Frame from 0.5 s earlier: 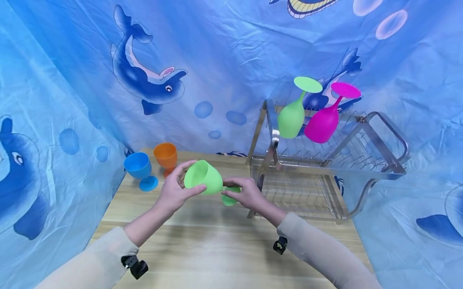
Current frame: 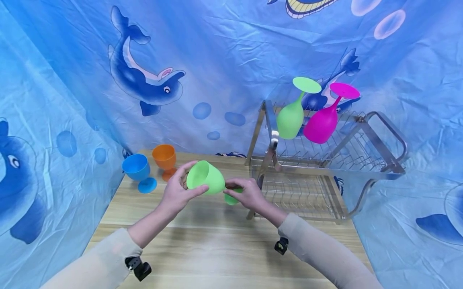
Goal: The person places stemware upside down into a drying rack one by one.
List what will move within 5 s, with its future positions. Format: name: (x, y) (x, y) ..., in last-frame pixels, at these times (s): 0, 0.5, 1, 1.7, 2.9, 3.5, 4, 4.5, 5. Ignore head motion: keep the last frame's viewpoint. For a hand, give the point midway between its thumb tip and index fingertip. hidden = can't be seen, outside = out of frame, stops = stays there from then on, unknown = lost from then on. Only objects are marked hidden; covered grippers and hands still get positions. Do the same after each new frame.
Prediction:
green plastic goblet: (212, 181) (215, 185) (219, 189) (219, 187) (211, 179) (213, 184) (213, 185) (216, 185) (221, 186)
left hand: (198, 175) (203, 178) (205, 191) (204, 191) (189, 186) (191, 190) (191, 191) (194, 191) (198, 186)
right hand: (218, 189) (223, 192) (227, 193) (228, 191) (216, 189) (213, 182) (211, 183) (213, 184) (219, 184)

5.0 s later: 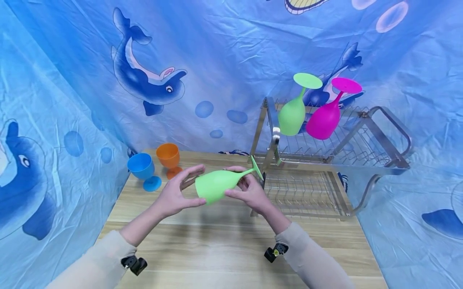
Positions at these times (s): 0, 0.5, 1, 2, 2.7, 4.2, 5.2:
green plastic goblet: (224, 183) (235, 191) (268, 190) (354, 149) (380, 120) (362, 122) (362, 122)
left hand: (201, 183) (223, 159) (256, 146) (270, 142) (271, 143) (270, 143) (187, 136)
right hand: (221, 182) (232, 189) (265, 188) (352, 146) (377, 117) (382, 115) (353, 172)

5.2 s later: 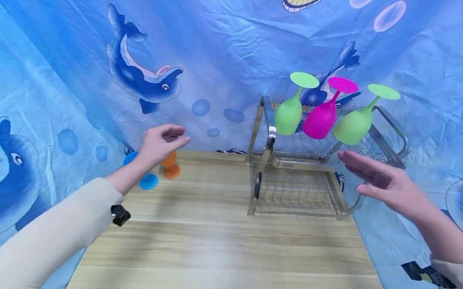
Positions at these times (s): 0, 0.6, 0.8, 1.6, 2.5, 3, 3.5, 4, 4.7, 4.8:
blue plastic goblet: (142, 170) (142, 170) (142, 170) (140, 168) (143, 173) (176, 177) (200, 169) (208, 166) stops
left hand: (183, 135) (124, 150) (122, 155) (125, 162) (130, 167) (165, 171) (186, 163) (193, 161) stops
right hand: (349, 172) (287, 201) (279, 204) (268, 209) (246, 211) (219, 199) (215, 181) (217, 176) stops

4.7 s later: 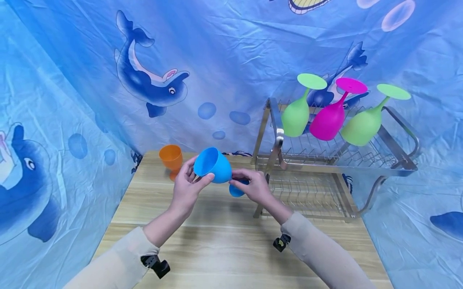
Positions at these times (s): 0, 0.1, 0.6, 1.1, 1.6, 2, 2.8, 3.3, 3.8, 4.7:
blue plastic goblet: (218, 169) (218, 170) (220, 177) (219, 191) (220, 190) (219, 191) (216, 184) (214, 176) (221, 179) (227, 183)
left hand: (201, 165) (202, 166) (202, 172) (205, 189) (206, 193) (203, 194) (196, 187) (193, 182) (199, 186) (205, 189)
right hand: (224, 178) (225, 179) (230, 185) (230, 196) (230, 194) (230, 195) (230, 184) (226, 193) (226, 181) (224, 181)

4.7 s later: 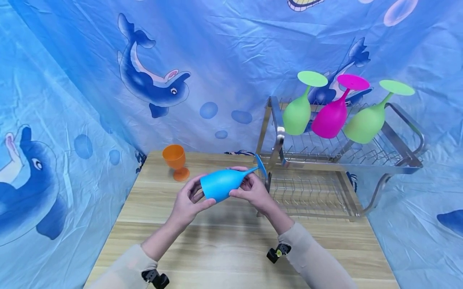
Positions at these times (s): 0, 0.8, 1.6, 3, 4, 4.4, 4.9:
blue plastic goblet: (229, 181) (234, 185) (284, 189) (358, 117) (313, 128) (309, 131) (308, 131)
left hand: (206, 188) (209, 183) (260, 140) (276, 142) stops
right hand: (225, 180) (230, 184) (282, 189) (356, 114) (310, 128) (306, 130) (305, 129)

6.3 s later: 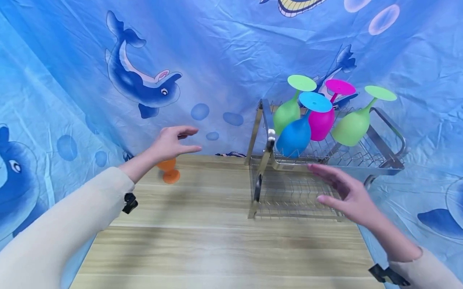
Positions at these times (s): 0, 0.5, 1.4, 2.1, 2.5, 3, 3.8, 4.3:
orange plastic goblet: (167, 165) (167, 165) (166, 161) (166, 160) (172, 163) (186, 171) (196, 174) (198, 173)
left hand: (195, 139) (163, 143) (156, 154) (158, 154) (163, 156) (179, 164) (188, 167) (189, 166)
right hand: (314, 184) (278, 203) (248, 210) (239, 210) (233, 208) (216, 195) (205, 183) (205, 182)

